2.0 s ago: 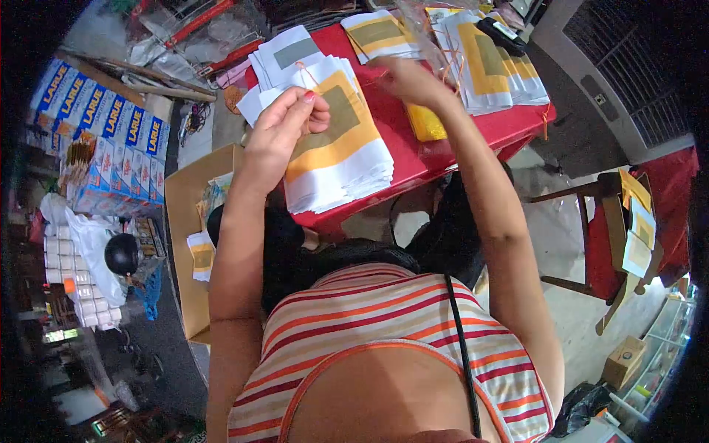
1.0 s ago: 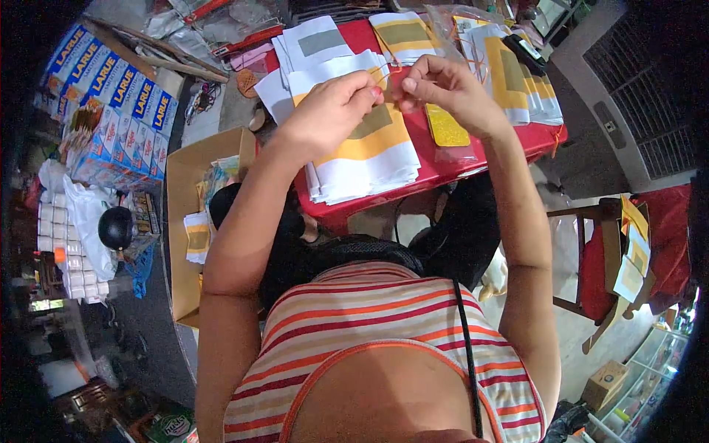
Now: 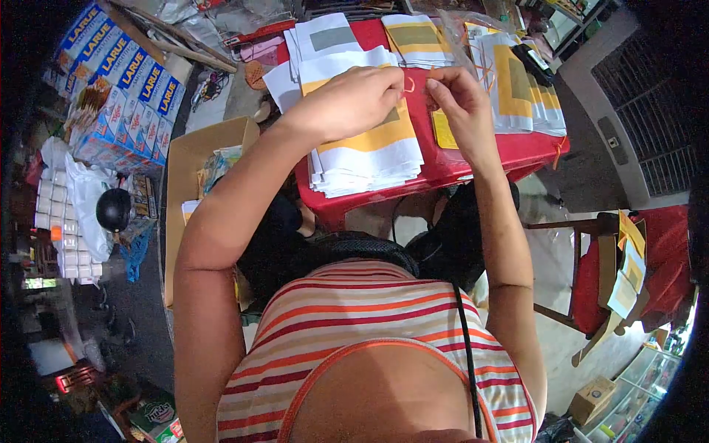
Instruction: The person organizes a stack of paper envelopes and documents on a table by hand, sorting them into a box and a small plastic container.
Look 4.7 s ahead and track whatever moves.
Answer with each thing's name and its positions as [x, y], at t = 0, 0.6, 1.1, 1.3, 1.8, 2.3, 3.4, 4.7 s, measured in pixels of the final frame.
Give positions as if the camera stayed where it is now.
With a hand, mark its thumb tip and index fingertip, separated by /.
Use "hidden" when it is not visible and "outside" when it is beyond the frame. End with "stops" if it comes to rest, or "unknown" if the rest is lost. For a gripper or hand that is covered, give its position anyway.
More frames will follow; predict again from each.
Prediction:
orange tying string: [409, 83] [417, 88] [416, 76] [414, 91] [407, 97] [404, 105] [408, 98] [397, 96]
left hand: [402, 90]/[395, 91] [408, 85]/[403, 84] [408, 94]/[403, 91] [406, 95]/[403, 91] [400, 100]/[393, 95] [391, 87]/[386, 82] [387, 96]/[384, 93] [365, 95]/[374, 97]
right hand: [430, 84]/[428, 81] [422, 106]/[428, 96] [419, 85]/[424, 77] [421, 91]/[422, 83] [420, 99]/[423, 89] [419, 107]/[415, 111] [422, 104]/[421, 104] [437, 84]/[435, 96]

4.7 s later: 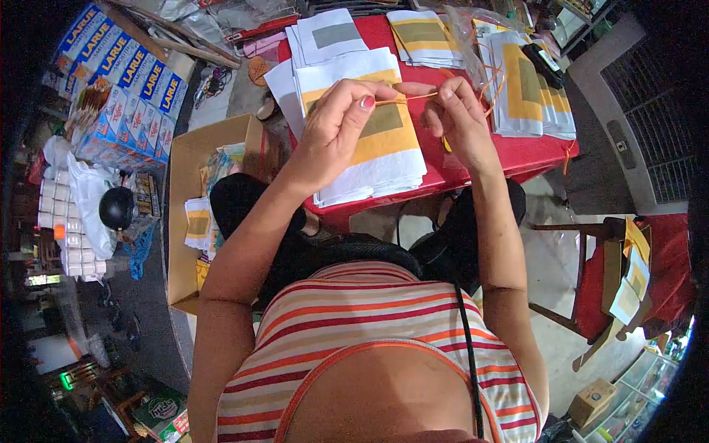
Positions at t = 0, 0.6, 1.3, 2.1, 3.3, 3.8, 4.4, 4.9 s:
thick bundle of white and gold papers: [371, 128] [371, 128] [371, 128] [371, 128] [371, 128] [371, 128] [371, 128] [341, 147]
orange tying string: [403, 100] [398, 105] [399, 109] [401, 100] [401, 98] [405, 108] [411, 105] [362, 118]
left hand: [369, 99]/[379, 101] [372, 99]/[381, 103] [379, 60]/[383, 76] [408, 54]/[407, 66] [408, 65]/[405, 69] [396, 104]/[393, 92] [401, 110]/[390, 106] [304, 132]/[331, 119]
right hand: [445, 86]/[443, 99] [420, 103]/[425, 111] [411, 116]/[415, 121] [448, 88]/[445, 91] [405, 110]/[414, 101] [414, 102]/[406, 104] [420, 106]/[417, 104] [431, 115]/[407, 116]

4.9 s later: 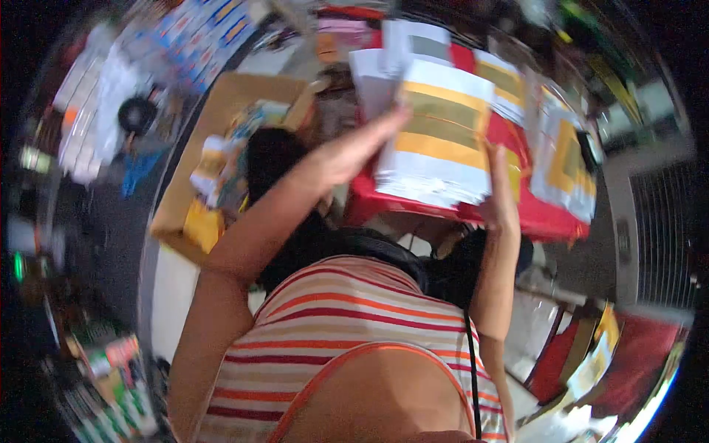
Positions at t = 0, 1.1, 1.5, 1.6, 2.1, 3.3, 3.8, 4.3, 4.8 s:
thick bundle of white and gold papers: [440, 131] [202, 183] [191, 163] [204, 154] stops
red plastic table: [504, 144] [504, 144] [504, 144] [504, 144] [504, 144] [504, 144] [504, 144] [504, 144] [461, 155]
left hand: [402, 105]/[417, 109] [199, 196]/[208, 186] [191, 174]/[199, 165] [193, 166]/[203, 158] [211, 153]/[205, 153] [225, 189]/[215, 179] [221, 197]/[219, 185] [349, 215]/[334, 170] [359, 221]/[348, 171]
right hand: [501, 143]/[474, 137] [265, 170]/[269, 149] [265, 164]/[270, 147] [262, 165]/[266, 147] [250, 170]/[252, 153] [360, 327]/[360, 302] [432, 318]/[429, 300] [464, 289]/[462, 271] [510, 246]/[504, 234]

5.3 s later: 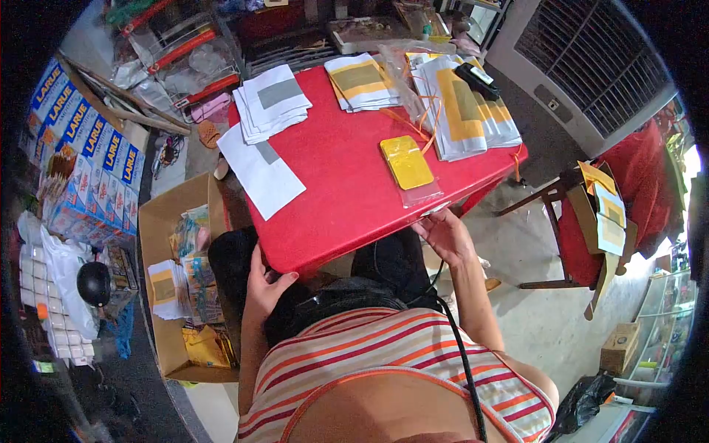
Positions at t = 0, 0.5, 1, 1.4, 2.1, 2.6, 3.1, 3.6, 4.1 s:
white sheet with a grey patch: [260, 172] [260, 172] [271, 167] [256, 164] [273, 162] [277, 169] [272, 164] [268, 163] [275, 149]
left hand: [296, 273]/[266, 235] [263, 199]/[233, 177] [304, 197]/[274, 172] [305, 197]/[270, 169] [299, 179]/[284, 164] [301, 168]/[267, 144] [297, 170]/[269, 153] [296, 166]/[267, 149] [287, 158]/[267, 140]
right hand: [435, 209]/[426, 200] [495, 164]/[494, 164] [469, 132]/[483, 128] [469, 140]/[488, 136] [397, 188]/[421, 166] [332, 163]/[348, 128] [257, 144]/[243, 135] [257, 123]/[248, 114] [258, 122]/[249, 108]

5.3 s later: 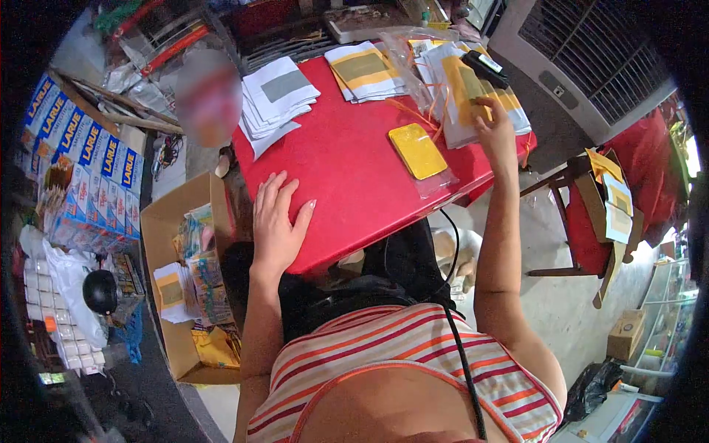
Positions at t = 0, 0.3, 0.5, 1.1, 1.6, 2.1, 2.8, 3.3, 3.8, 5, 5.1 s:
stack of folded white and gold papers: [466, 96] [475, 96] [493, 109] [320, 150] [324, 191] [319, 194] [325, 195] [302, 169] [295, 148] [304, 183] [308, 186]
left hand: [308, 204]/[294, 181] [307, 203]/[294, 182] [305, 205]/[296, 189] [291, 203]/[287, 187] [269, 216]/[270, 196] [277, 197]/[286, 180] [292, 190]/[293, 173] [282, 175]/[264, 151] [282, 189]/[261, 159] [273, 170]/[287, 159] [285, 174]/[294, 161]
right hand: [475, 111]/[479, 100] [507, 103]/[505, 93] [544, 130]/[543, 110] [371, 172]/[371, 148] [363, 203]/[365, 177] [321, 213]/[319, 179] [332, 174]/[330, 149] [313, 164]/[329, 113] [297, 163]/[315, 85] [345, 203]/[329, 177] [362, 198]/[351, 178]

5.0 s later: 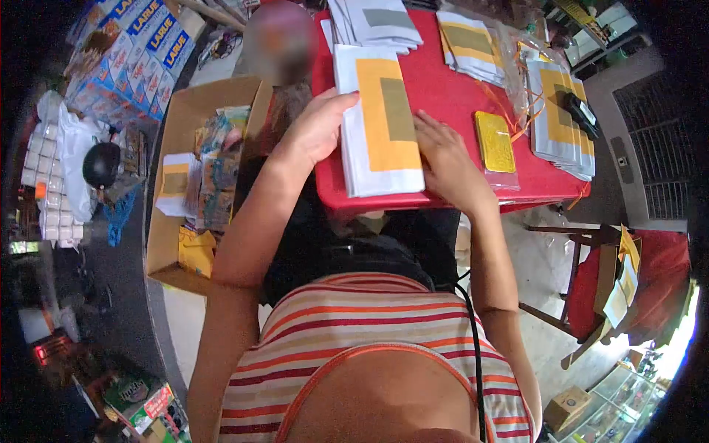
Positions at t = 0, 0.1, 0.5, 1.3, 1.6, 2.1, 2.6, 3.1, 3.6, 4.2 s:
left hand: [356, 91]/[372, 88] [366, 101]/[378, 94] [366, 107]/[374, 96] [368, 122]/[373, 103] [370, 122]/[373, 94] [369, 121]/[372, 94] [371, 127]/[370, 93] stops
right hand: [413, 157]/[408, 125] [434, 160]/[431, 136] [387, 203]/[396, 172] [411, 186]/[413, 157] [415, 192]/[403, 157] [419, 188]/[428, 179] [415, 188]/[414, 173] [413, 188]/[428, 177] [416, 188]/[406, 146] [418, 189]/[401, 155]

